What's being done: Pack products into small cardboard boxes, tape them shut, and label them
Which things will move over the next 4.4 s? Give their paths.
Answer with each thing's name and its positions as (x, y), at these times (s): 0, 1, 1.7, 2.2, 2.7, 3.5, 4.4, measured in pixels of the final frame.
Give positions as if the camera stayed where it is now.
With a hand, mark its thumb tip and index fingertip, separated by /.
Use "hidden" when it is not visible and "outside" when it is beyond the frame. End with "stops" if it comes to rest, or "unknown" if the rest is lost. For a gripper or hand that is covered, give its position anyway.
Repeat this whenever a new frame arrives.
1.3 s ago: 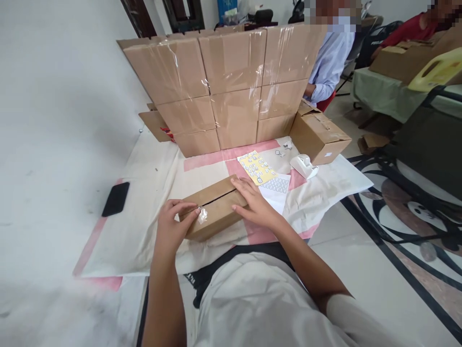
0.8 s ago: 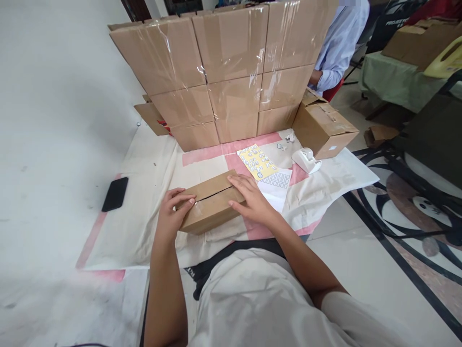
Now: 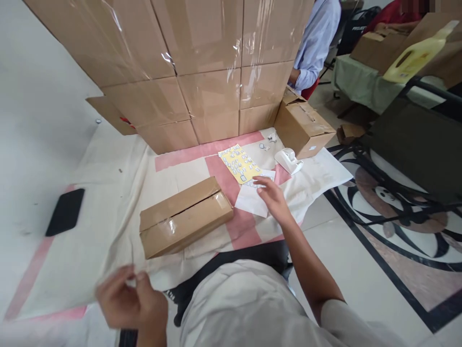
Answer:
long taped cardboard box: (185, 217) (185, 217) (173, 205) (170, 208) (167, 211) (172, 207) (198, 182)
white label sheet: (254, 196) (259, 206) (258, 230) stops
small white label sticker: hidden (245, 174) (224, 186) (218, 190) (216, 189) hidden hidden
right hand: (258, 189)/(252, 178) (247, 167)/(246, 169) (222, 186)/(224, 186) (217, 191)/(219, 190) (223, 203)/(214, 188) (224, 202)/(215, 188) (240, 212)/(247, 169)

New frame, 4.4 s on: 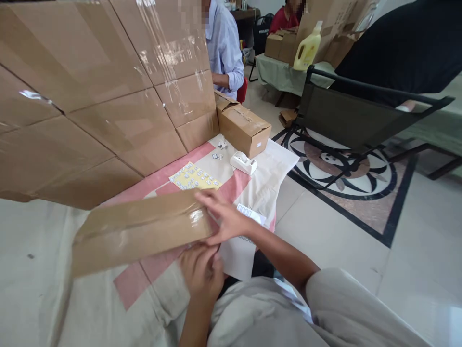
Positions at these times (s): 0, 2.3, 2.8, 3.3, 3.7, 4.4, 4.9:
long taped cardboard box: (144, 231) (229, 116) stops
long cardboard box with flaps: hidden outside outside outside (133, 276) (116, 302) (122, 300)
red snack packet: hidden outside outside hidden (86, 285) outside (94, 338)
left hand: (209, 257)/(208, 249) outside outside unknown
right hand: (204, 245)/(195, 195) (22, 225)/(3, 205) outside unknown

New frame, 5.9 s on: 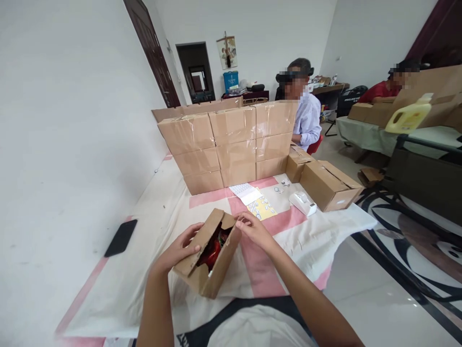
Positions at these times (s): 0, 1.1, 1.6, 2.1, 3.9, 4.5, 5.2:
long cardboard box with flaps: (209, 253) (202, 248) stops
left hand: (200, 245)/(203, 227) (203, 257)/(205, 237) stops
right hand: (233, 225)/(233, 223) (309, 201)/(309, 204) (300, 198)/(304, 198) (302, 198)/(306, 198) (309, 205)/(308, 209) stops

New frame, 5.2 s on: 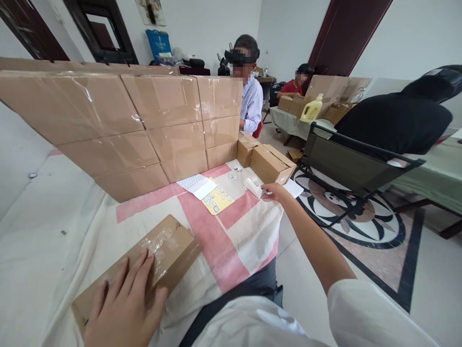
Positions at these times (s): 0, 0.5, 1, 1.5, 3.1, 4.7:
right hand: (260, 185)/(261, 187) (260, 185)/(260, 187) (260, 187)/(259, 190) (260, 186)/(268, 193) stops

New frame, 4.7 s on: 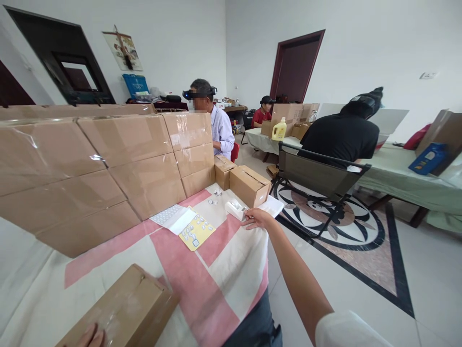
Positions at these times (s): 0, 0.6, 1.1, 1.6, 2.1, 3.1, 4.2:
long cardboard box with flaps: hidden hidden outside outside outside outside (102, 338)
strip of clear tape: hidden (244, 215) (226, 225) (176, 307) (177, 324) (128, 301) (131, 299)
right hand: (242, 214)/(247, 215) (241, 209)/(241, 212) (222, 222)/(230, 226) (189, 318)/(199, 317) (188, 309)/(193, 299) outside/(128, 291) outside/(129, 293)

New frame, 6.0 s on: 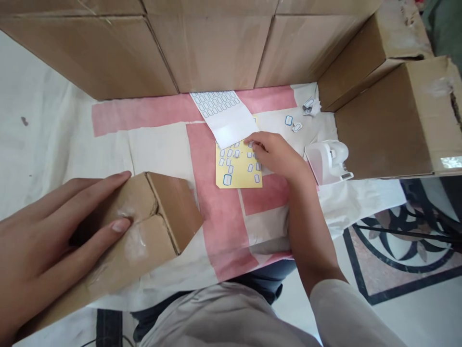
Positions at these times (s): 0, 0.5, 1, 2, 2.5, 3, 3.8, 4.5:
long cardboard box with flaps: hidden (109, 242) (97, 241) (98, 242) (84, 254) stops
yellow sticker sheet: (238, 164) (238, 164) (236, 166) (244, 152) (227, 164) (225, 165) (224, 167) (222, 169)
right hand: (258, 147)/(244, 147) (250, 157)/(241, 152) (222, 165)/(224, 160) (230, 155)/(227, 161) (222, 169)/(223, 179) (227, 173)/(226, 183) (226, 173)/(230, 181) (225, 172)/(231, 179)

